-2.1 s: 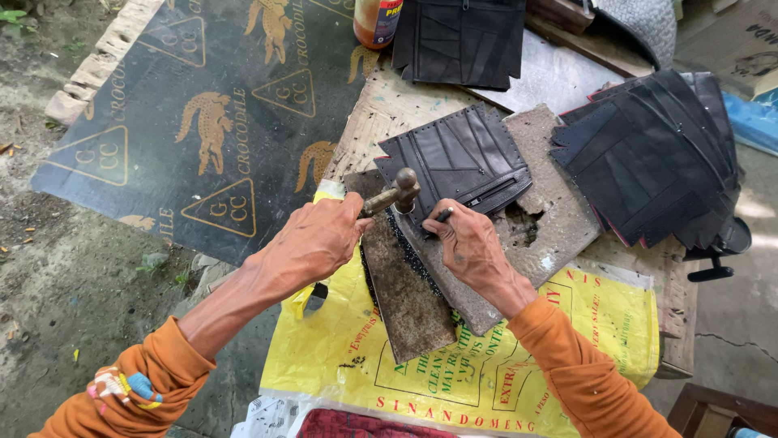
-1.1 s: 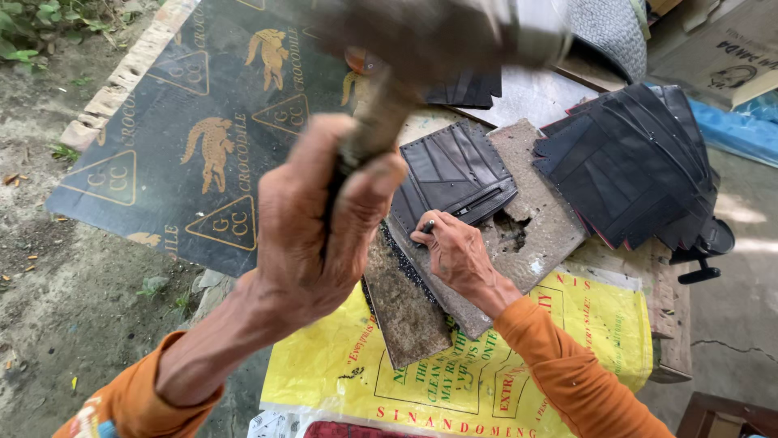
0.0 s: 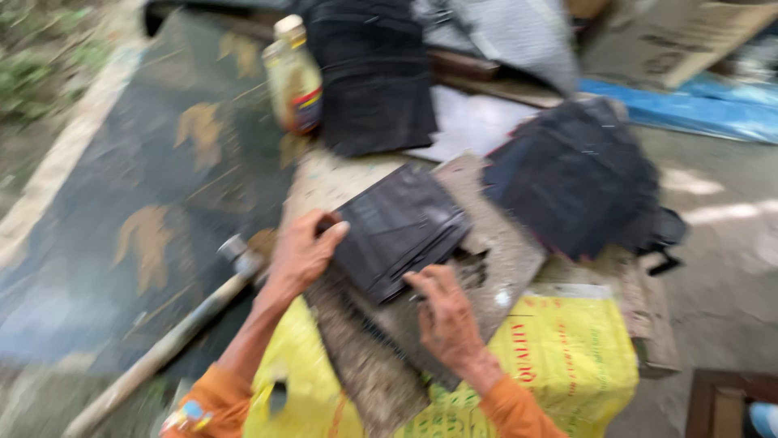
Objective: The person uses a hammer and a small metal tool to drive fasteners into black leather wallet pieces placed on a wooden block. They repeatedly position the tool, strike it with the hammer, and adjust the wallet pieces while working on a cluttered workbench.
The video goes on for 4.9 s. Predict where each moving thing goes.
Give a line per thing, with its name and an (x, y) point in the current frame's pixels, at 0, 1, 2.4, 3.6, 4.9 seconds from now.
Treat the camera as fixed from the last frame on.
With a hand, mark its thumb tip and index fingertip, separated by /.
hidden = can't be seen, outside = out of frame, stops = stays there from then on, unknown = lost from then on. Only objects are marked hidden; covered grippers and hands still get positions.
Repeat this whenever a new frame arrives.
small metal punch: (419, 290) hidden (489, 284) hidden hidden
black leather wallet piece with punched edges: (399, 229) (548, 197) stops
black leather zippered wallet piece: (379, 107) (379, 107) (411, 141) (415, 222) (415, 222)
stack of black leather pieces: (365, 43) (365, 43) (365, 43) (371, 107) (463, 19)
left hand: (338, 229)/(330, 223) (367, 156)/(362, 132) (408, 95)/(389, 64) (333, 59)/(323, 54) outside
right hand: (426, 305)/(410, 276) (499, 251)/(502, 247) (480, 275)/(482, 267) (401, 65)/(422, 64) outside

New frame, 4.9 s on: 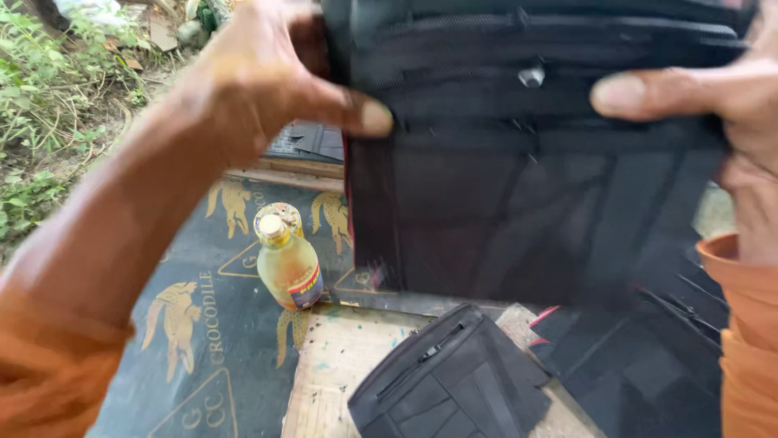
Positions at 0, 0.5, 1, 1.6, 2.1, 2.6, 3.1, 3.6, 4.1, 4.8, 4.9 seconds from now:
small metal punch: hidden hidden (534, 180) hidden hidden hidden hidden outside outside outside outside
stack of black leather pieces: (535, 152) (449, 346) (451, 359) (451, 359) (451, 359) (442, 279) (486, 278) (461, 305) stops
black leather zippered wallet piece: (319, 140) (319, 140) (319, 140) (366, 103) (434, 124) outside outside outside outside outside outside
glue bottle: (288, 265) (288, 265) (329, 230) (324, 207) (319, 218) (323, 229) stops
left hand: (372, 127)/(382, 57) (349, 351)/(319, 342) (358, 259)/(307, 206) (354, 248)/(314, 205) (347, 260)/(306, 211) (371, 360)/(397, 357) (449, 385)/(437, 320) (470, 363)/(483, 263) outside outside outside
right hand: (599, 103)/(592, 52) (490, 314)/(513, 271) (499, 186)/(505, 176) (407, 124)/(450, 114) (515, 116)/(518, 87) (569, 414)/(606, 364) outside/(608, 386) outside outside outside outside

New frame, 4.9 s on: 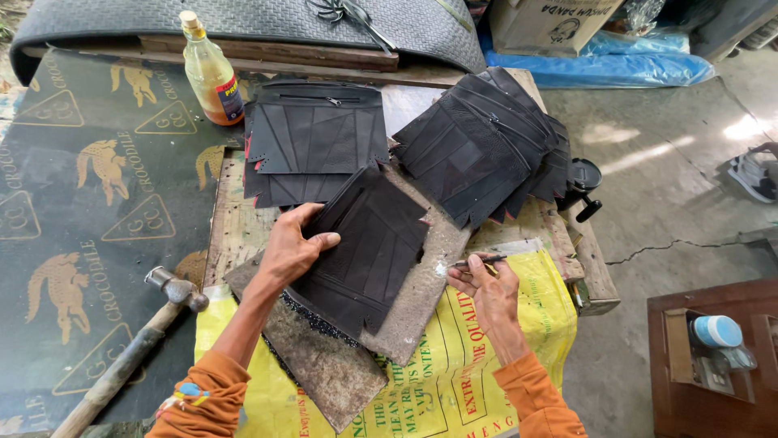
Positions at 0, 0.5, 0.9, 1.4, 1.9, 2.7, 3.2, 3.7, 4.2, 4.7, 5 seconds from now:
small metal punch: (481, 262) (474, 264) (472, 269) (446, 280) (455, 276) (455, 273) hidden hidden hidden hidden hidden
black leather zippered wallet piece: (360, 252) (358, 245) (362, 246) (368, 259) (374, 254) (385, 270) (374, 258) (372, 257) (371, 253) (370, 256) (364, 262)
left hand: (338, 238)/(331, 211) (333, 237)/(317, 206) (312, 251)/(301, 220) (328, 276)/(324, 249) (326, 272)/(329, 248) (335, 190)/(342, 182) (321, 255)/(319, 234) (314, 224)/(325, 205) (332, 254)/(331, 231) (320, 278)/(333, 242) (328, 272)/(331, 238)
right hand: (476, 259)/(474, 260) (465, 261)/(472, 266) (463, 267)/(462, 267) (440, 276)/(439, 278) (446, 274)/(446, 269) (433, 269)/(434, 257) (409, 263)/(423, 247) stops

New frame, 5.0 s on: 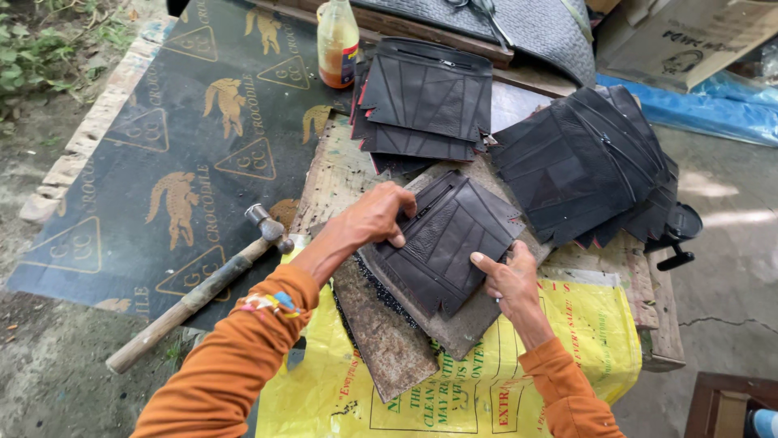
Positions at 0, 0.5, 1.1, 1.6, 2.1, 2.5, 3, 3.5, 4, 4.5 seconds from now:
small metal punch: hidden hidden hidden (571, 274) (553, 280) (505, 276) (411, 242) (404, 243) stops
left hand: (399, 245)/(411, 214) (400, 243)/(408, 211) (382, 254)/(409, 214) (379, 245)/(403, 211) (385, 246)/(407, 209) (387, 244)/(407, 211) (387, 243)/(406, 211) (392, 241)/(407, 210) (390, 240)/(403, 209) (338, 213)/(340, 196)
right hand: (477, 254)/(494, 243) (485, 257)/(499, 243) (474, 251)/(497, 241) (572, 258)/(560, 256) (548, 276)/(547, 276) (508, 264)/(506, 266) (409, 236)/(408, 237) (400, 242)/(397, 242) (408, 232)/(406, 235) (396, 231)/(397, 238)

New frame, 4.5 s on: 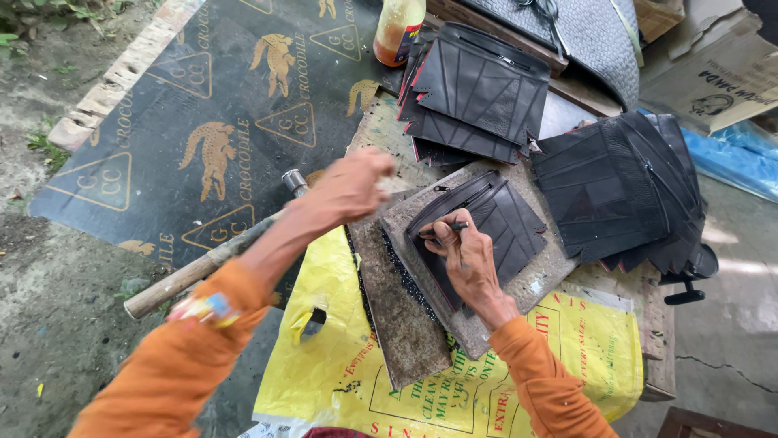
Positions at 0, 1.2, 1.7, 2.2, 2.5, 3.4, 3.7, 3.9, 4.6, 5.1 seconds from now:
ball-peen hammer: (231, 248) (242, 231) (375, 211) (431, 146) (379, 227) (375, 229) (354, 219) (327, 214) (380, 217) (411, 225)
small metal punch: (446, 230) (428, 219) (424, 219) (423, 220) (423, 226) (447, 238) (440, 232) (438, 229) (429, 230) (427, 230)
left hand: (381, 194)/(384, 177) (293, 219)/(273, 215) (404, 218)/(383, 215) (427, 183)/(414, 177) (397, 232)/(372, 226) (395, 230)/(383, 226) (381, 219)/(359, 223) (353, 218)/(325, 222) (401, 230)/(377, 228) (424, 236)/(402, 227)
right hand: (440, 222)/(437, 228) (417, 216)/(426, 222) (414, 221)/(423, 222) (412, 222)/(424, 222) (416, 229)/(421, 222) (444, 233)/(438, 240) (433, 228)/(435, 234) (431, 227)/(433, 235) (418, 229)/(426, 230) (421, 231)/(418, 223)

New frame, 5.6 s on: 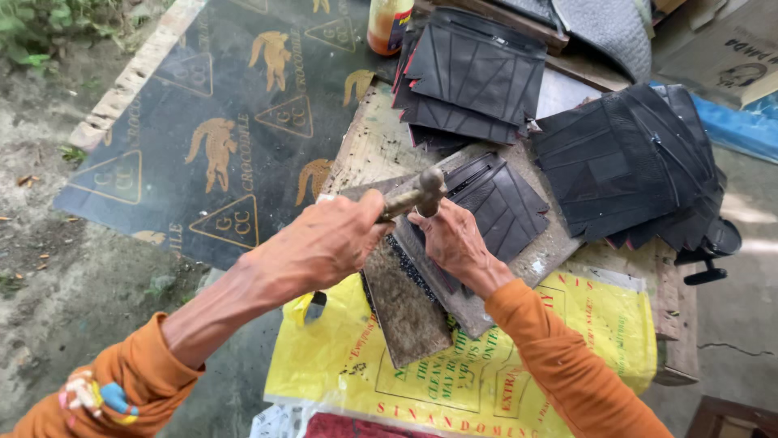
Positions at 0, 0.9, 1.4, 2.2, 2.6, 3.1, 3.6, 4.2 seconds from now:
ball-peen hammer: (374, 212) (370, 220) (328, 203) (353, 214) (394, 182) (372, 215) (364, 211) (426, 138)
small metal punch: (424, 215) (454, 224) (447, 219) (435, 217) (432, 219) (440, 223) (446, 221) (435, 222)
left hand: (393, 225)/(371, 221) (389, 220)/(379, 215) (351, 207)/(326, 210) (374, 225)/(350, 226) (413, 196)/(387, 194) (390, 228)/(361, 223) (383, 223)/(357, 220) (439, 178)/(420, 171)
right hand: (418, 222)/(418, 215) (453, 215)/(448, 223) (435, 216)/(437, 222) (425, 215)/(433, 222) (424, 219)/(432, 223) (429, 219)/(435, 224) (436, 218)/(441, 226) (427, 222)/(434, 226)

